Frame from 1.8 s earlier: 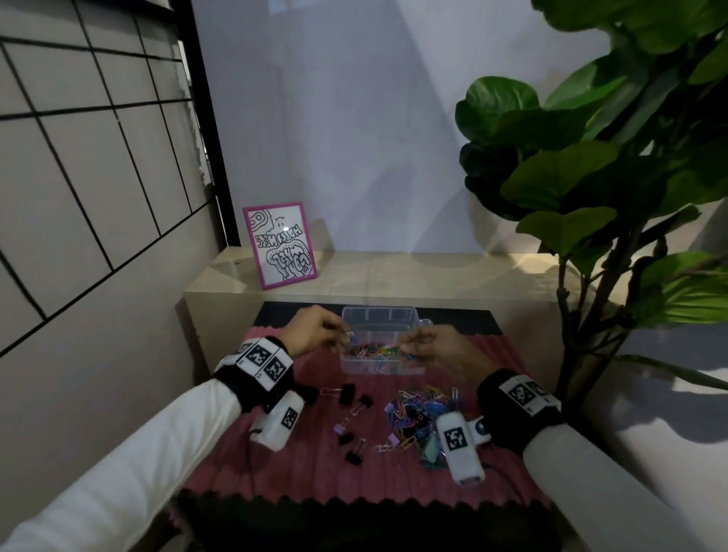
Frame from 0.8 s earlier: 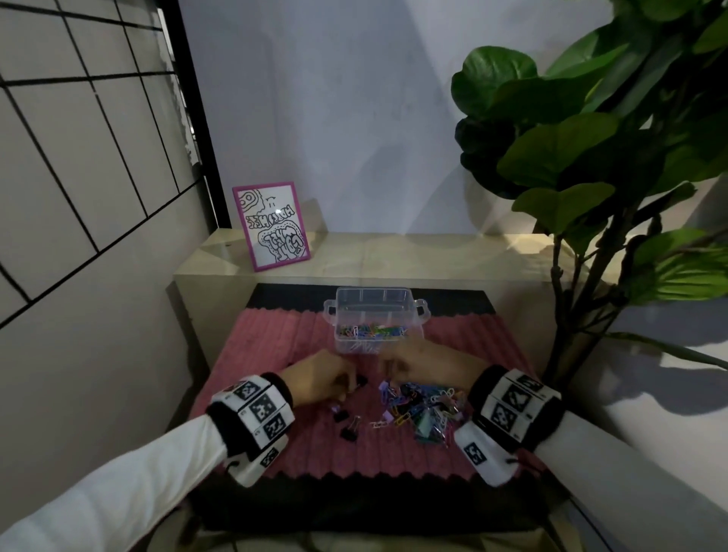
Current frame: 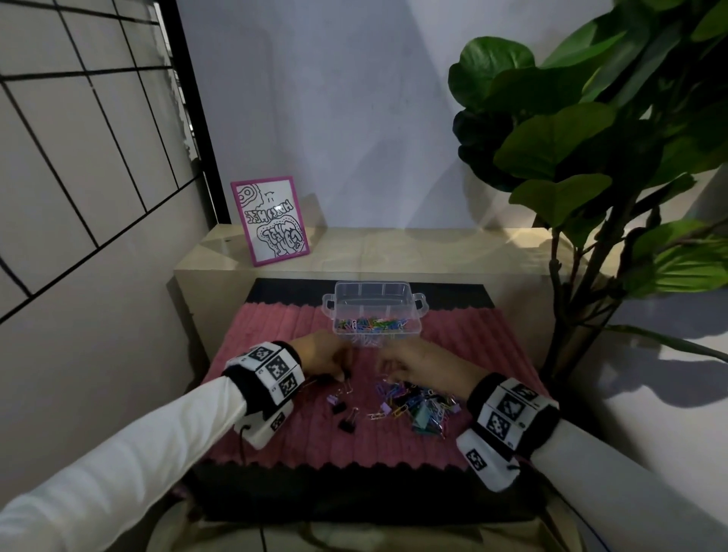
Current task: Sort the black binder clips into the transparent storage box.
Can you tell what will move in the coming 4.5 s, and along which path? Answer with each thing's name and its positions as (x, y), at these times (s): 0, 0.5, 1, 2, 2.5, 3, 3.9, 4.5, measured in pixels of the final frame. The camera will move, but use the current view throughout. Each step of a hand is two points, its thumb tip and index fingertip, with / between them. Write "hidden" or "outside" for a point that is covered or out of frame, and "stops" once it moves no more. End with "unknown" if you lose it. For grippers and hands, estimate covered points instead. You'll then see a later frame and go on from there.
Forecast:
small black binder clip: (346, 372) hidden hidden hidden hidden hidden (339, 359) (358, 337)
small purple binder clip: hidden (386, 407) (374, 370) (377, 314) hidden hidden hidden hidden
pink paper clip: hidden hidden hidden (380, 372) (369, 364) (367, 305) hidden hidden
left hand: (341, 376)/(348, 359) (384, 425)/(383, 390) (367, 377)/(369, 371) (371, 321)/(375, 315) (337, 317)/(351, 317) (335, 380)/(336, 371) (334, 367)/(334, 358) (349, 342)/(351, 339)
right hand: (389, 380)/(380, 370) (402, 366)/(397, 360) (408, 352)/(403, 351) (386, 313)/(382, 310) (373, 366)/(375, 362) (377, 299)/(371, 297) (369, 371)/(360, 371) (361, 336)/(360, 328)

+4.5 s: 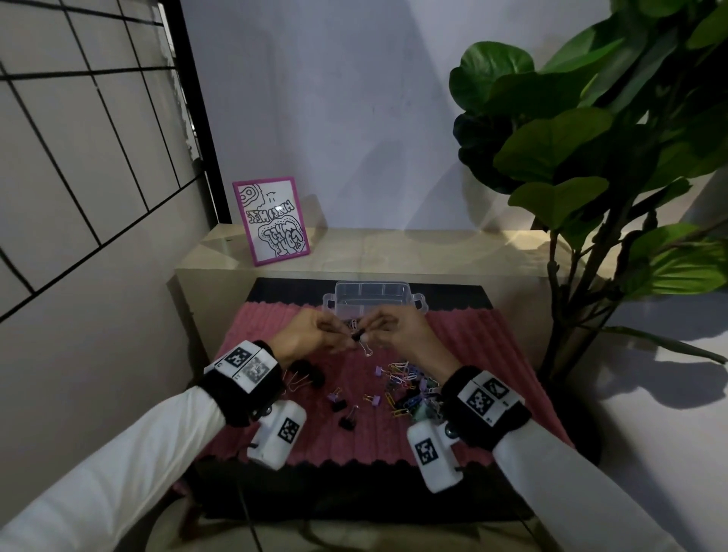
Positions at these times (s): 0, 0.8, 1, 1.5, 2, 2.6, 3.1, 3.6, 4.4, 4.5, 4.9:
white paper clip: hidden hidden hidden hidden hidden hidden (404, 349) (427, 326) (423, 340) (424, 341) (415, 349)
left hand: (350, 341)/(352, 338) (333, 314)/(344, 305) (353, 299)/(362, 296) (389, 356)/(394, 348) (385, 339)/(388, 340) (356, 309)/(358, 305) (354, 313)/(369, 311) (403, 381)/(415, 368) (355, 308)/(362, 303) (360, 309)/(370, 305) (343, 312)/(362, 309)
right hand: (361, 335)/(361, 327) (401, 369)/(388, 358) (400, 380)/(391, 366) (395, 366)/(396, 357) (385, 347)/(390, 339) (405, 362)/(403, 361) (410, 352)/(412, 349) (430, 335)/(432, 329) (429, 342)/(427, 340) (430, 344)/(429, 342) (424, 350)/(421, 346)

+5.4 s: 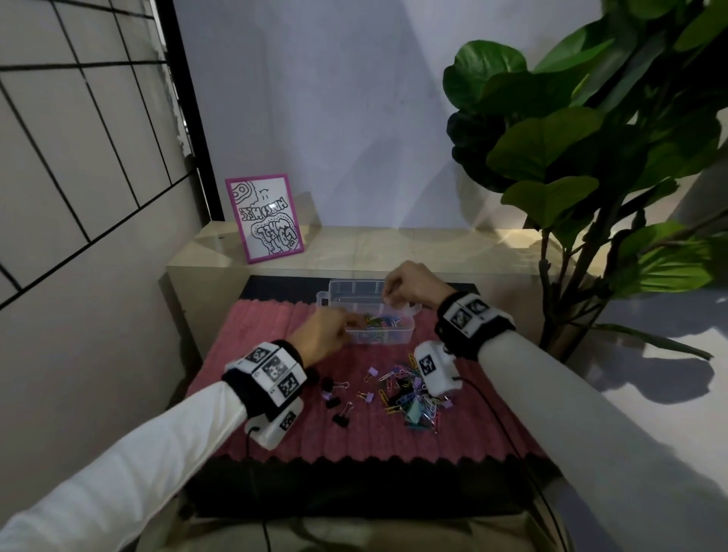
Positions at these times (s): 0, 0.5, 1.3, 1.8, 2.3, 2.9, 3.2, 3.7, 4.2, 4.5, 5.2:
left hand: (347, 333)/(362, 322) (398, 370)/(409, 361) (358, 300)/(366, 301) (342, 300)/(359, 297) (367, 350)/(384, 354) (397, 387)/(393, 368) (382, 385)/(385, 373) (359, 324)/(360, 318) (345, 308)/(354, 301) (325, 336)/(339, 327) (382, 394)/(401, 354)
right hand: (388, 301)/(386, 297) (397, 302)/(402, 304) (414, 368)/(413, 364) (414, 350)/(417, 345) (395, 303)/(393, 297) (401, 372)/(394, 362) (400, 367)/(395, 368) (400, 348)/(397, 346) (408, 318)/(404, 317) (393, 298)/(388, 296) (450, 353)/(439, 345)

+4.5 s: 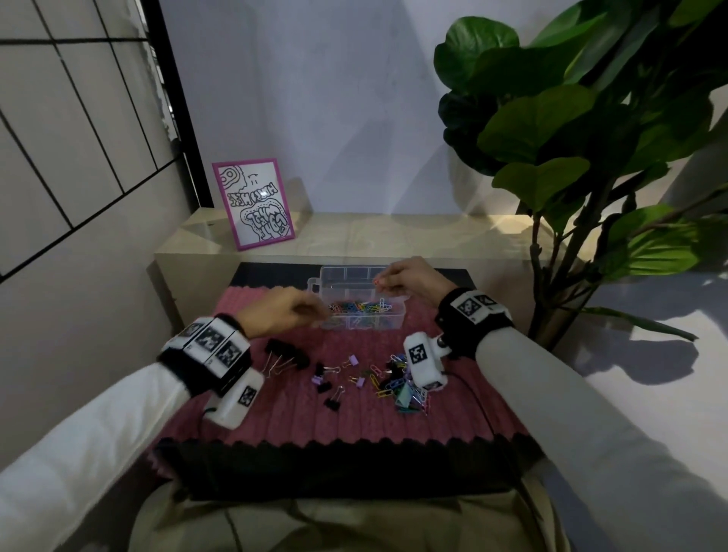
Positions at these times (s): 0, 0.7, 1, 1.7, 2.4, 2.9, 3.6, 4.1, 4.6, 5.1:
left hand: (316, 322)/(330, 313) (373, 378)/(392, 339) (384, 385)/(394, 354) (356, 343)/(360, 340) (348, 285)/(354, 287) (338, 297)/(354, 288) (385, 357)/(389, 348) (351, 304)/(354, 303) (339, 286)/(351, 289) (356, 336)/(370, 340)
right hand: (384, 283)/(379, 282) (441, 337)/(430, 330) (419, 369)/(410, 349) (404, 340)/(402, 334) (410, 343)/(409, 340) (398, 291)/(397, 288) (407, 349)/(404, 343) (405, 344)/(410, 343) (416, 342)/(414, 339) (379, 295)/(372, 292)

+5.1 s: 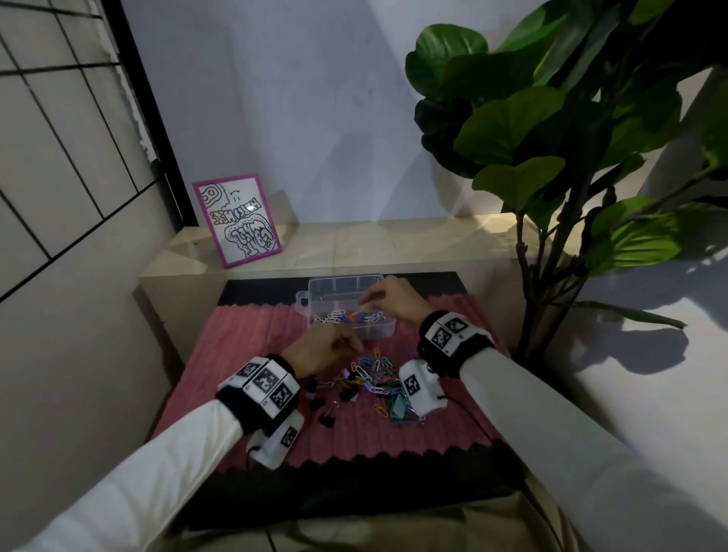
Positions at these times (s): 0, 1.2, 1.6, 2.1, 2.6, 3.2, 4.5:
pink paper clip: hidden hidden hidden hidden hidden (409, 363) (373, 298)
left hand: (347, 348)/(361, 351) (349, 303)/(354, 300) (335, 301)/(347, 303) (324, 343)/(347, 343) (381, 375)/(397, 368) (364, 354)/(370, 351) (346, 350)/(358, 346)
right hand: (368, 305)/(361, 302) (416, 369)/(414, 365) (417, 356)/(418, 351) (392, 300)/(379, 298) (433, 384)/(426, 374) (411, 363)/(409, 358) (382, 295)/(373, 295)

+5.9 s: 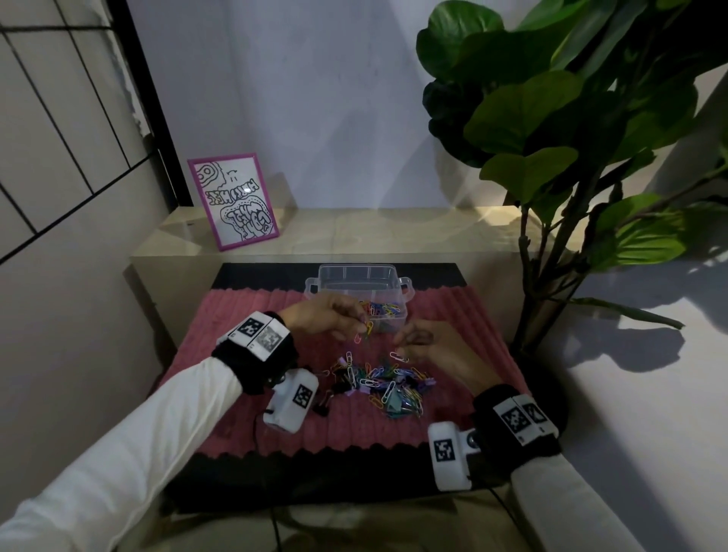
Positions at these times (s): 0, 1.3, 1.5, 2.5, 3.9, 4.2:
left hand: (361, 330)/(366, 328) (376, 365)/(384, 357) (385, 372)/(389, 363) (340, 322)/(347, 325) (347, 289)/(358, 288) (345, 286)/(351, 278)
right hand: (396, 354)/(396, 345) (403, 360)/(397, 356) (397, 375)/(392, 358) (380, 293)/(376, 293) (417, 374)/(408, 372) (420, 341)/(417, 337)

